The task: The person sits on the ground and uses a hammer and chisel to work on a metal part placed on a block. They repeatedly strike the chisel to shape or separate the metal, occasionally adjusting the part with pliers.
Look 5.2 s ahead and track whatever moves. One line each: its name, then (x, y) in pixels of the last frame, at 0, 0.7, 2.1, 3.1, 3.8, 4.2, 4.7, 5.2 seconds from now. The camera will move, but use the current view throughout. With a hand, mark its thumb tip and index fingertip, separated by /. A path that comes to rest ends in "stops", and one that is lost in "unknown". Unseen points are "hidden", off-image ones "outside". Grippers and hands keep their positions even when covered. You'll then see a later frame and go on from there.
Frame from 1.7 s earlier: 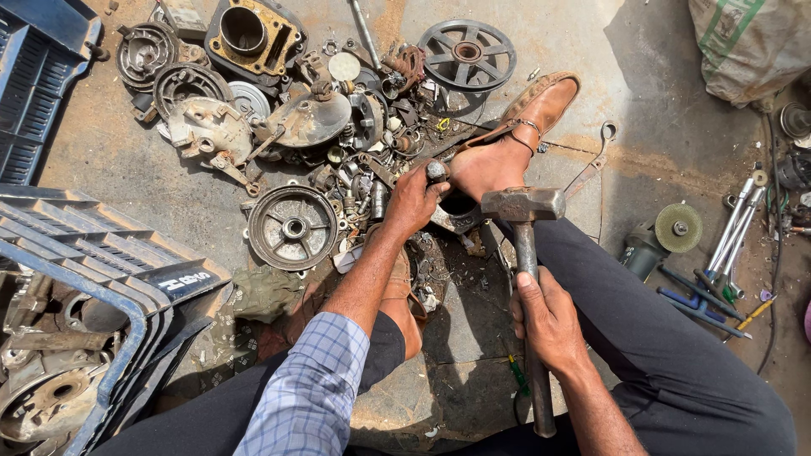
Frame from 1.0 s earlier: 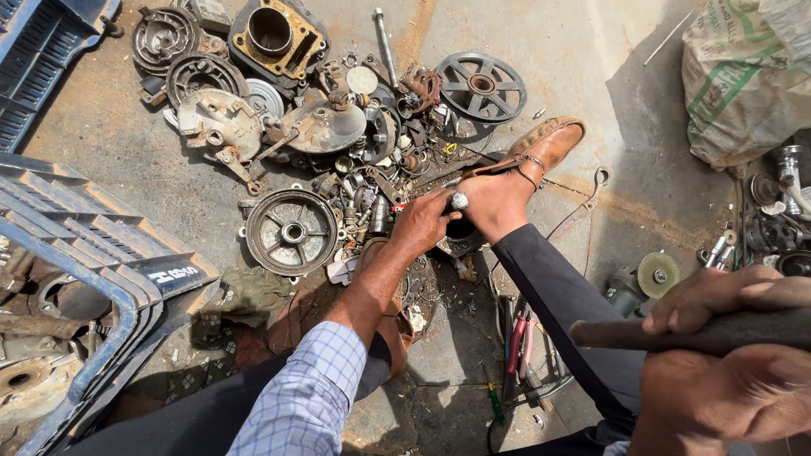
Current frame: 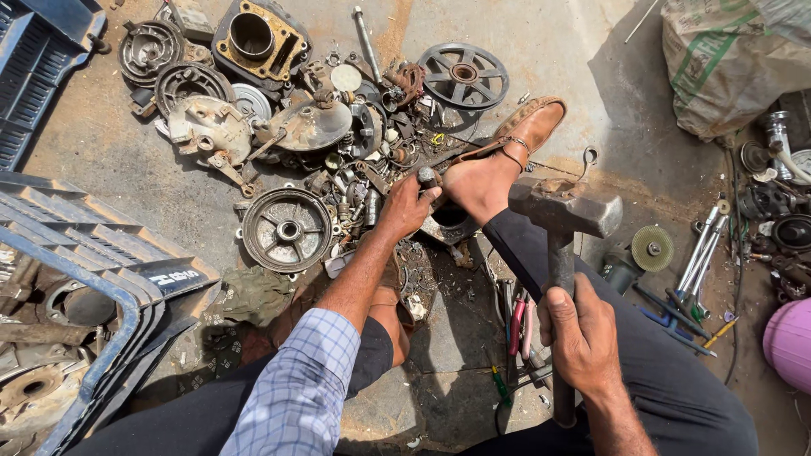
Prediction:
small sledgehammer with metal handle: (561, 253) (500, 223) (674, 262) (538, 223) (534, 316) (540, 340) (518, 349) (520, 342)
steel chisel: (426, 179) (444, 188) (454, 184) (438, 185) (421, 230) stops
left hand: (442, 187)/(435, 180) (448, 201)/(445, 175) (472, 173)/(456, 189) (456, 177)/(447, 182) (406, 235)/(404, 231) stops
right hand: (557, 287)/(551, 308) (499, 256)/(506, 268) (662, 245)/(640, 228) (532, 262)/(527, 281) (533, 358)/(524, 374) (542, 386)/(524, 392) (520, 393)/(516, 412) (521, 387)/(513, 404)

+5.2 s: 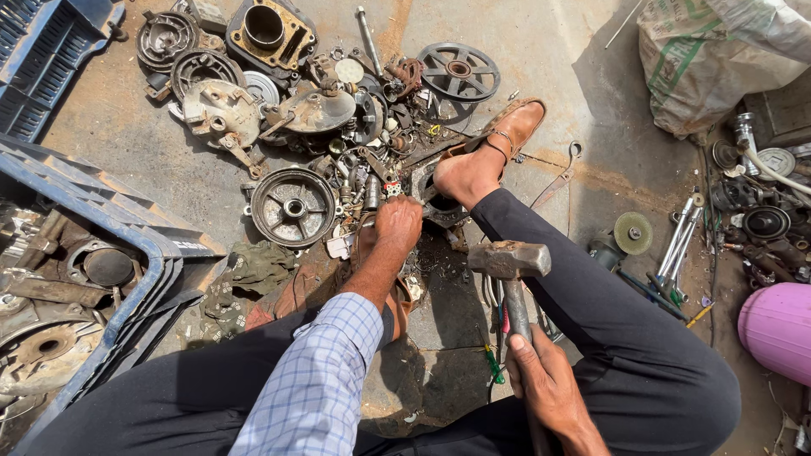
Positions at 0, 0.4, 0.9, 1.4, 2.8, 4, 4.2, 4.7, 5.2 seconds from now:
small sledgehammer with metal handle: (514, 298) (511, 291) (507, 282) (513, 283) (506, 283) (531, 265) (528, 266) (454, 290) (430, 274)
steel chisel: (420, 210) (420, 209) (413, 159) (415, 167) (427, 170) (438, 179) stops
left hand: (409, 217)/(403, 211) (408, 224)/(400, 212) (422, 172)/(419, 156) (428, 173)/(424, 162) (442, 175)/(433, 169) (449, 188)/(440, 170) stops
right hand: (516, 336)/(508, 355) (514, 329)/(504, 344) (510, 316)/(499, 333) (514, 314)/(501, 328) (509, 315)/(501, 337) (530, 295)/(514, 309) (528, 300)/(512, 311) (447, 307)/(452, 327) (420, 287)/(420, 302)

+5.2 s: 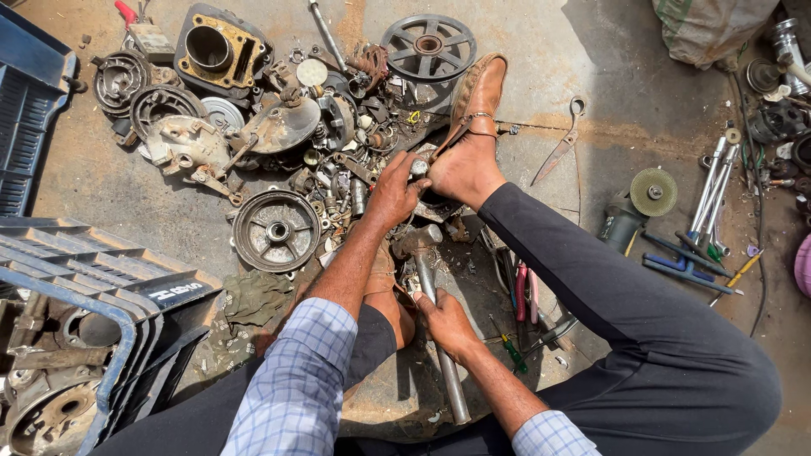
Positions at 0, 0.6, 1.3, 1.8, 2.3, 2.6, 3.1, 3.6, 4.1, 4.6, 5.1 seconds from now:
small sledgehammer with metal handle: (426, 276) (453, 258) (444, 193) (623, 201) (509, 180) (454, 180) (517, 229) (512, 256) (520, 264) (514, 258) (512, 258)
steel chisel: (418, 170) (421, 168) (423, 167) (425, 167) (421, 170) (424, 169) (379, 142) (410, 219) (408, 217) (396, 163) (399, 164)
left hand: (426, 182)/(418, 158) (427, 182)/(421, 157) (424, 177)/(416, 165) (419, 179)/(420, 157) (420, 183)/(419, 160) (417, 184)/(421, 165) (394, 149)/(389, 145) (423, 238)/(400, 226) (421, 235)/(396, 222) (407, 174)/(398, 151) (414, 174)/(408, 159)
right hand: (416, 292)/(421, 306) (446, 284)/(450, 298) (447, 228)/(468, 231) (611, 215)/(578, 199) (511, 227)/(520, 243) (462, 210)/(478, 204) (519, 260)/(509, 286) (516, 281)/(505, 302) (525, 288)/(508, 311) (520, 286)/(503, 308) (519, 285)/(500, 308)

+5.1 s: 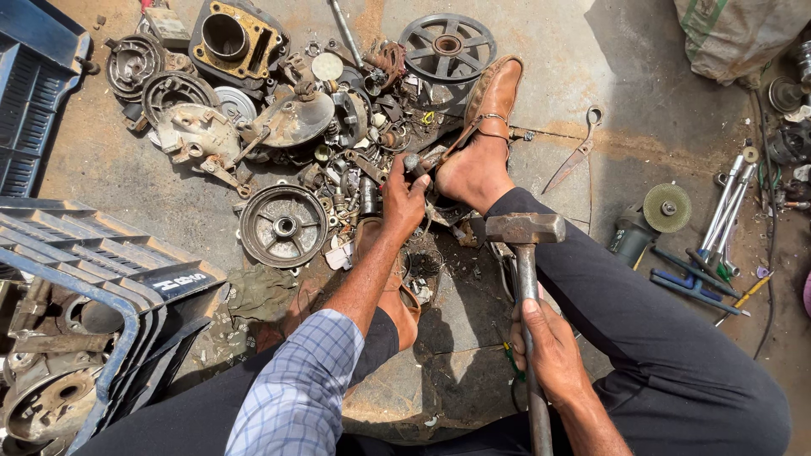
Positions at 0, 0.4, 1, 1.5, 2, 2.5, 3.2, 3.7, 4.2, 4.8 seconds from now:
small sledgehammer with metal handle: (526, 271) (514, 265) (475, 209) (513, 203) (589, 216) (517, 284) (554, 391) (561, 402) (508, 359) (515, 337)
steel chisel: (413, 166) (436, 183) (445, 181) (452, 180) (379, 147) (420, 218) (414, 227) (410, 225) (405, 213) (406, 177)
left hand: (428, 178)/(422, 161) (452, 185)/(439, 177) (454, 188)/(446, 177) (447, 194)/(444, 171) (397, 143)/(405, 151) (433, 239)/(409, 223) (429, 242)/(410, 220) (422, 241)/(405, 225) (416, 223)/(396, 204) (419, 185)/(404, 165)
right hand: (531, 300)/(510, 321) (515, 295)/(503, 317) (477, 235)/(488, 252) (510, 247)/(519, 230) (577, 265)/(557, 275) (521, 318)/(509, 336) (558, 436)/(534, 445) (565, 453)/(549, 454) (515, 402)/(500, 415) (524, 372)/(506, 393)

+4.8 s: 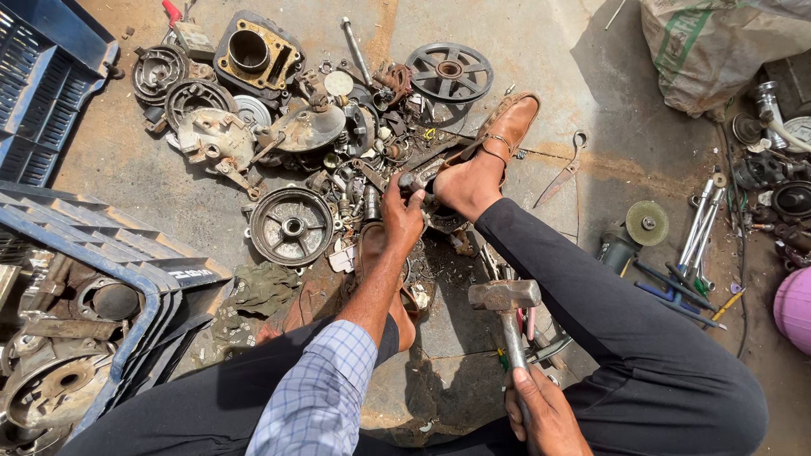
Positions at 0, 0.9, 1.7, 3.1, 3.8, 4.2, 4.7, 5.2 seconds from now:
small sledgehammer with metal handle: (512, 333) (518, 329) (516, 288) (618, 183) (577, 201) (704, 208) (508, 251) (511, 273)
steel chisel: (411, 184) (422, 189) (433, 194) (448, 194) (447, 189) (448, 192) (434, 182) (407, 183)
left hand: (423, 191)/(409, 172) (441, 194)/(417, 170) (435, 203)/(437, 185) (436, 206)/(448, 185) (437, 201)/(446, 182) (440, 205)/(446, 183) (444, 193)/(438, 177) (428, 188)/(418, 181)
right hand: (521, 365)/(503, 388) (527, 366)/(510, 385) (516, 323)/(514, 341) (586, 235)/(568, 245) (536, 240)/(537, 235) (629, 260)/(601, 250) (511, 282)/(500, 295) (517, 305)/(505, 326)

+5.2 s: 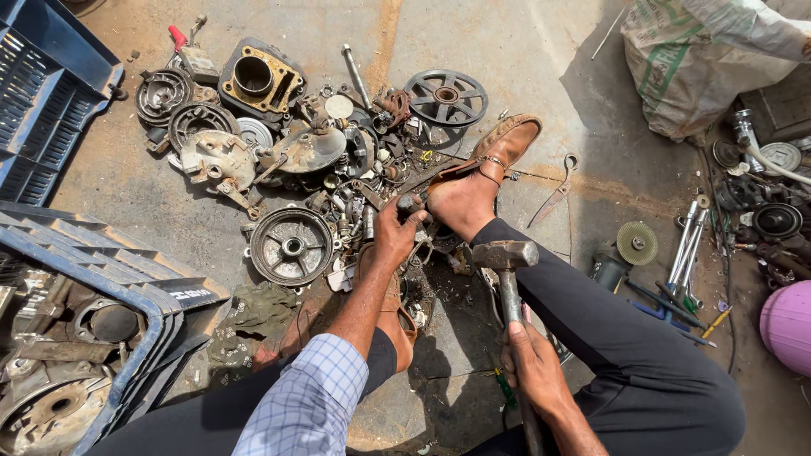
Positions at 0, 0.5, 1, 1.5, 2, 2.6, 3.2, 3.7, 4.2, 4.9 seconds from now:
small sledgehammer with metal handle: (509, 293) (507, 293) (498, 273) (474, 252) (520, 235) (468, 234) (462, 252) (530, 299) (586, 385) (644, 325)
steel chisel: (407, 205) (421, 211) (450, 225) (448, 220) (447, 215) hidden hidden (380, 204) (393, 239) (463, 270)
left hand: (428, 210)/(417, 202) (441, 217)/(429, 206) (469, 214)/(452, 218) (462, 209)/(453, 213) (462, 203)/(452, 206) (460, 200)/(453, 203) (454, 207)/(443, 204) (391, 178)/(399, 192) (420, 247)/(385, 233) (470, 293)/(465, 272)
right hand: (516, 324)/(504, 346) (514, 322)/(502, 345) (501, 304)/(493, 326) (480, 281)/(484, 301) (519, 272)/(517, 263) (488, 259)/(499, 269) (475, 262)/(483, 269) (543, 344)/(524, 363) (601, 445)/(564, 451) (646, 382)/(649, 409)

